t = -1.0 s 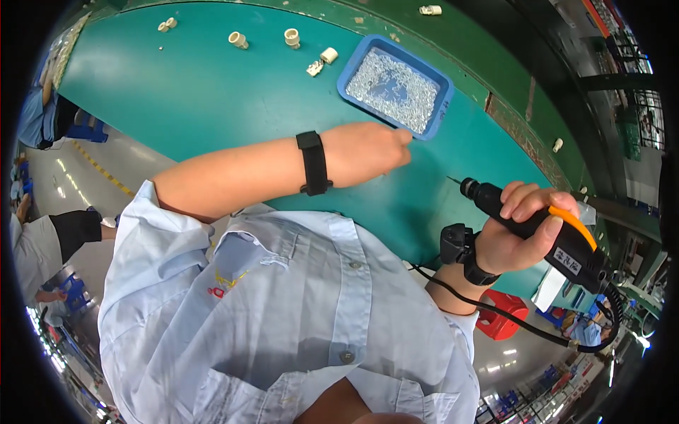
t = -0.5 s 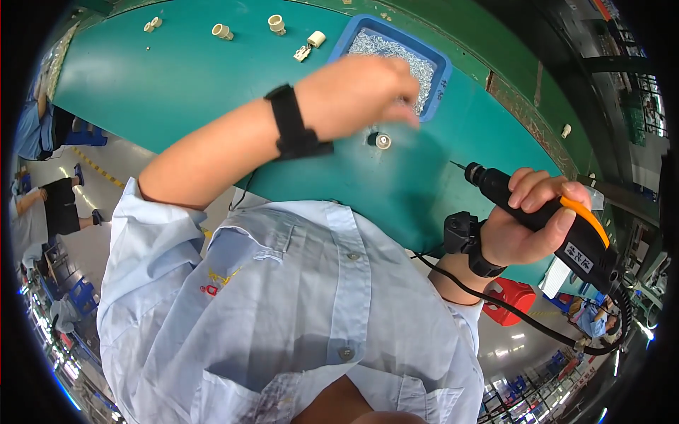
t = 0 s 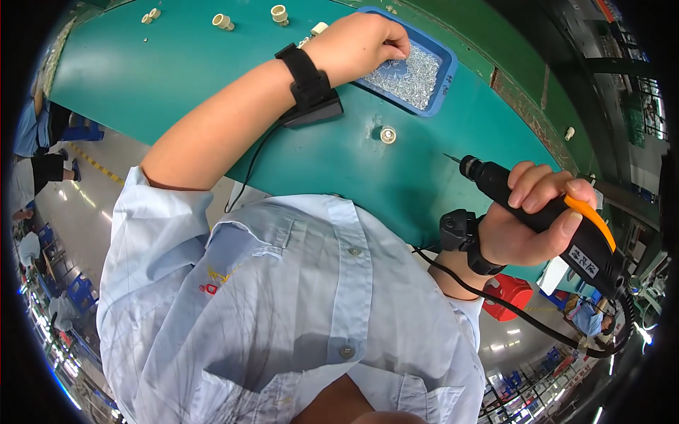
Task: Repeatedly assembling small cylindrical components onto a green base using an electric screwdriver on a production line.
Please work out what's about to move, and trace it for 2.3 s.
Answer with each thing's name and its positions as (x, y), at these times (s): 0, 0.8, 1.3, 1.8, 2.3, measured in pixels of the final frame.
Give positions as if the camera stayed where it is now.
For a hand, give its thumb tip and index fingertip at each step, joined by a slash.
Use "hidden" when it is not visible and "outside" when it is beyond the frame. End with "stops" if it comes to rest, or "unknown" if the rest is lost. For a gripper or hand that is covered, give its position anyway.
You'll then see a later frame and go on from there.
black and orange electric screwdriver: (546, 215) (522, 221) (529, 213) (543, 207) (517, 163)
small silver screw: hidden (401, 154) (409, 150) (413, 141) (396, 118)
left hand: (403, 59)/(403, 52) (393, 158)/(391, 148) (399, 155)/(398, 146) (392, 138)/(405, 120) (392, 147)/(401, 132)
right hand: (579, 224)/(572, 183) (588, 304)/(586, 222) (596, 299)/(601, 208) (596, 255)/(592, 175) (544, 161)/(531, 112)

